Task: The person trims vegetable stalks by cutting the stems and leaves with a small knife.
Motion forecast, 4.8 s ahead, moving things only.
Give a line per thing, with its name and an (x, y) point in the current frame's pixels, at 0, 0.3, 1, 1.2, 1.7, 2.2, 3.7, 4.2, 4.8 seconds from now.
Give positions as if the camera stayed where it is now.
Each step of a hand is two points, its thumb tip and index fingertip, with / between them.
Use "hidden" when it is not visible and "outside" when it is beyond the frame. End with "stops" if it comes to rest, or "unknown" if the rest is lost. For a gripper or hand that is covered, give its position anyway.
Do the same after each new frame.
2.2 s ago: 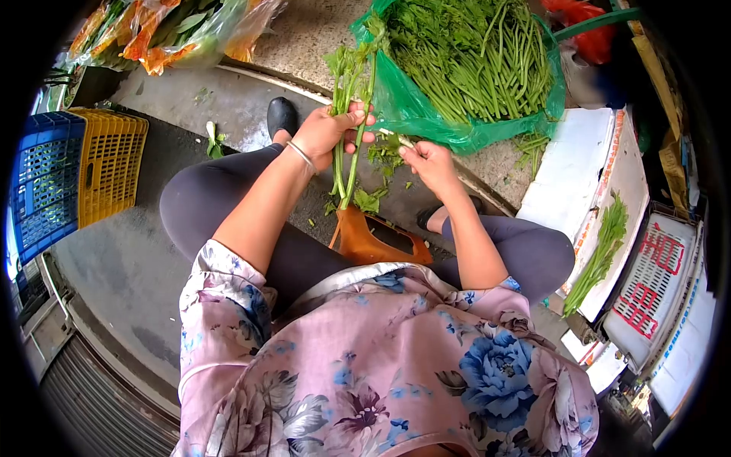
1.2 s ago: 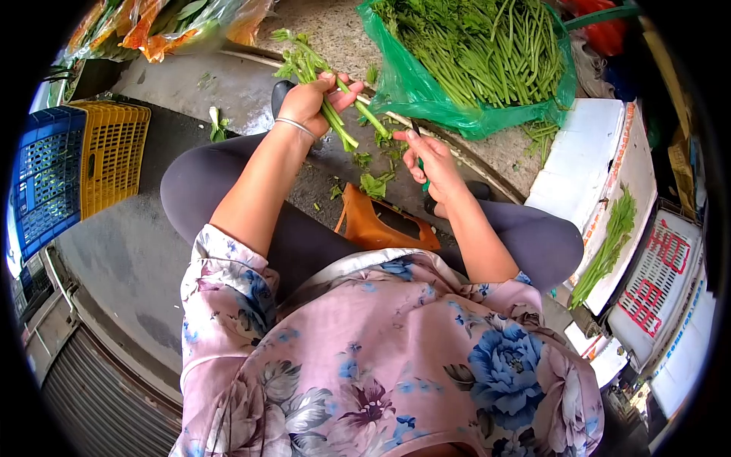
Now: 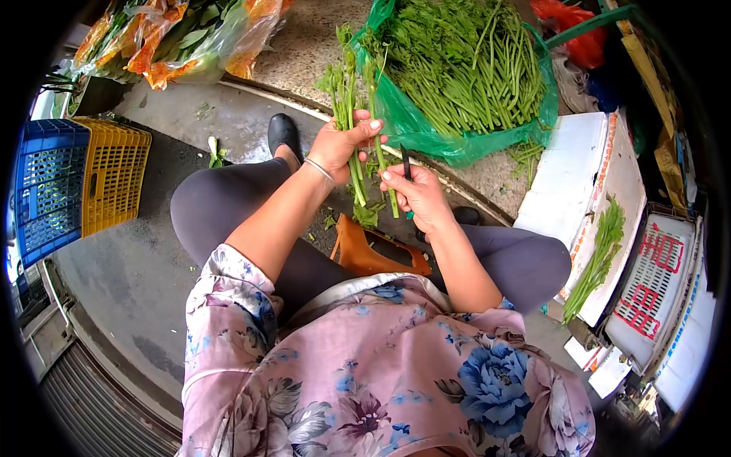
bunch of green vegetable stalks: (347, 126) (334, 132) (318, 139) (320, 140) (323, 145) (338, 144) (331, 151) (325, 146) (296, 113)
small green-handled knife: (407, 177) (402, 157) (362, 127) (352, 120) (389, 123) hidden hidden (373, 224) (388, 205)
left hand: (378, 123)/(369, 117) (356, 134)/(355, 128) (342, 144)/(339, 136) (346, 146)/(339, 139) (349, 143)/(342, 138) (356, 143)/(360, 140) (347, 139)/(352, 138) (342, 134)/(347, 133) (311, 100)/(311, 99)
right hand: (389, 171)/(388, 173) (396, 129)/(384, 128) (362, 125)/(369, 107) (349, 124)/(360, 107) (383, 120)/(389, 112) (374, 133)/(382, 112) (407, 118)/(412, 106) (366, 225)/(352, 223) (378, 207)/(374, 201)

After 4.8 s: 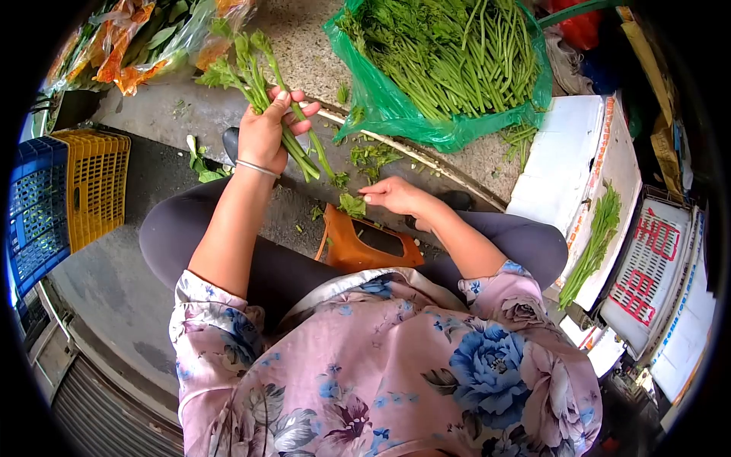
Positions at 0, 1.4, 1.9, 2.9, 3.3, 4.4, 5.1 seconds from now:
bunch of green vegetable stalks: (268, 110) (311, 129) (300, 141) (296, 131) (297, 132) (310, 116) (296, 146)
small green-handled knife: (375, 197) (365, 112) (368, 100) (362, 236) (359, 219) (394, 112) (363, 144)
single green vegetable stalk: hidden hidden hidden hidden hidden (365, 99) (314, 128)
left hand: (284, 94)/(285, 93) (337, 128)/(334, 125) (326, 137)/(328, 138) (320, 126)/(320, 126) (317, 123)/(316, 126) (334, 110)/(330, 108) (322, 154)/(310, 145)
right hand: (365, 200)/(361, 193) (363, 111)/(357, 97) (355, 109)/(368, 88) (346, 231)/(329, 232) (344, 223)/(337, 216) (366, 113)/(369, 110) (347, 116)/(340, 114)

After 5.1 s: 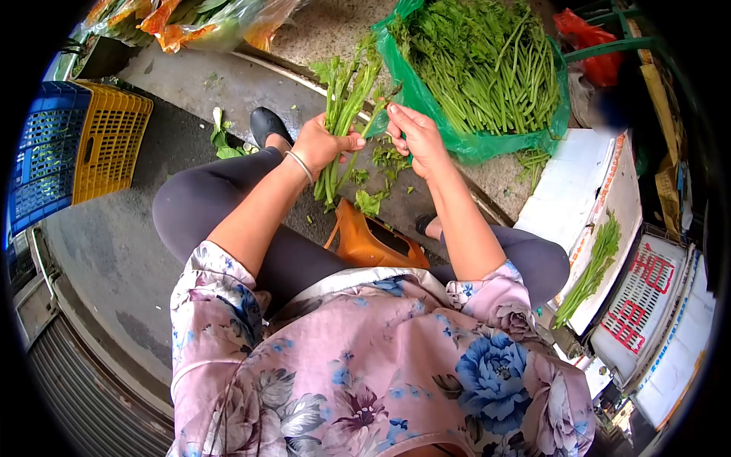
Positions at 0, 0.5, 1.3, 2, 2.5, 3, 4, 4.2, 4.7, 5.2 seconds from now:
bunch of green vegetable stalks: (338, 128) (329, 130) (372, 107) (370, 93) (368, 96) (384, 113) (367, 102) (370, 109) (357, 117) (332, 99)
small green-handled knife: (402, 137) (401, 182) (417, 162) (490, 110) (473, 157) (441, 186) (441, 159) (441, 154) (437, 101) (441, 95)
single green vegetable stalk: (359, 114) (354, 149) (399, 136) hidden hidden hidden hidden hidden hidden hidden
single green vegetable stalk: hidden hidden hidden hidden (456, 104) (414, 112) (395, 111) (397, 120) (383, 126) hidden
left hand: (362, 140)/(351, 130) (355, 130)/(346, 124) (395, 113)/(388, 108) (395, 99)/(386, 98) (393, 99)/(384, 96) (414, 113)/(406, 111) (394, 108)/(388, 103) (395, 118)/(390, 111) (384, 131)/(375, 122) (350, 101)/(349, 100)
right hand: (393, 108)/(383, 106) (392, 168)/(384, 170) (403, 163)/(401, 161) (489, 111)/(492, 111) (459, 130)/(460, 132) (415, 177)/(422, 171) (391, 215)/(386, 209) (434, 151)/(428, 140) (435, 99)/(437, 91) (439, 102)/(443, 96)

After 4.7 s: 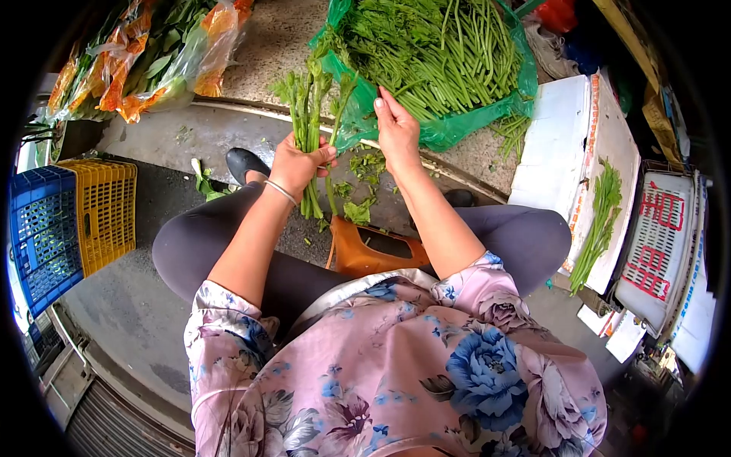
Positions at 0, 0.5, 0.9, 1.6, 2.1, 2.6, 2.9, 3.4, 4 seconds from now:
bunch of green vegetable stalks: (306, 142) (281, 131) (301, 146) (298, 161) (292, 153) (294, 143) (320, 134) (312, 123) (316, 122)
small green-handled knife: (383, 101) (394, 90) (360, 118) (358, 150) (369, 198) (378, 201) (400, 182) (425, 103) (466, 88)
single green vegetable stalk: hidden hidden (343, 128) (311, 150) (318, 157) (324, 149) (374, 126) hidden hidden
left hand: (335, 148)/(324, 142) (297, 127)/(297, 127) (321, 137)/(321, 135) (324, 166)/(320, 162) (314, 155)/(308, 145) (321, 149)/(313, 141) (346, 141)/(339, 130) (337, 122)/(335, 119) (340, 119)/(334, 115)
right hand: (378, 100)/(381, 90) (393, 98)/(397, 90) (335, 123)/(347, 121) (340, 129)/(333, 134) (355, 185)/(341, 191) (356, 188)/(352, 183) (386, 159)/(385, 159) (420, 109)/(427, 105) (454, 94)/(462, 92)

